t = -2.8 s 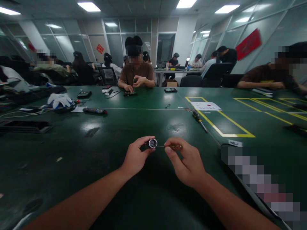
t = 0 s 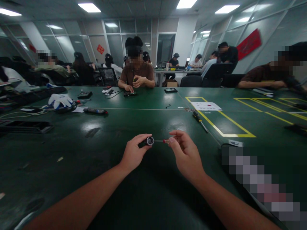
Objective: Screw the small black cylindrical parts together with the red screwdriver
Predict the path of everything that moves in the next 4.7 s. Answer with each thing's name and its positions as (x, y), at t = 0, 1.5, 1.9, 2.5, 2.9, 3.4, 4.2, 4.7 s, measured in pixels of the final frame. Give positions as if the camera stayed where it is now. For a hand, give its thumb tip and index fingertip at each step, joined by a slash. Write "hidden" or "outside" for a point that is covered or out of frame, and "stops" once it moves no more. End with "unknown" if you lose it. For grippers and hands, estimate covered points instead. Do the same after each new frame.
right hand: (170, 137)/(167, 135) (170, 138)/(165, 142) (173, 132)/(169, 134) (174, 131)/(171, 133) (169, 138)/(165, 141) (176, 129)/(173, 135) (172, 134)/(168, 134) (168, 138)/(165, 136)

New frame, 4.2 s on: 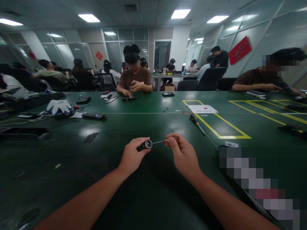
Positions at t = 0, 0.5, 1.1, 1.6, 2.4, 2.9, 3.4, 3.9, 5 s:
right hand: (169, 137)/(166, 138) (165, 141)/(163, 140) (169, 136)/(165, 138) (172, 133)/(168, 136) (166, 142)/(162, 141) (167, 142)/(162, 141) (166, 141)/(162, 140) (164, 142)/(160, 141) (162, 145)/(158, 143)

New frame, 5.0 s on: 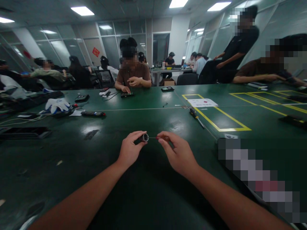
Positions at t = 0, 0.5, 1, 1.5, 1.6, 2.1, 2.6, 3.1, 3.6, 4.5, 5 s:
right hand: (161, 139)/(157, 137) (164, 134)/(161, 134) (163, 135)/(161, 136) (162, 135)/(160, 137) (163, 135)/(160, 137) (161, 139)/(158, 138) (162, 136)/(159, 137) (163, 134)/(161, 134) (168, 128)/(166, 131) (167, 130)/(163, 132) (162, 136)/(158, 135)

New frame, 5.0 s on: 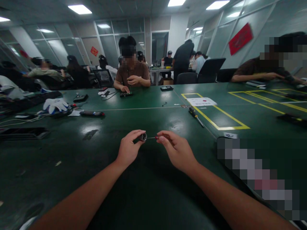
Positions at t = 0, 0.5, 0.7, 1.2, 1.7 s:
small red screwdriver: (159, 138) (162, 135) (162, 135) (164, 134) (164, 132)
right hand: (161, 135)/(158, 134) (166, 131)/(162, 132) (165, 132)/(161, 132) (168, 128)/(165, 131) (171, 126)/(168, 129)

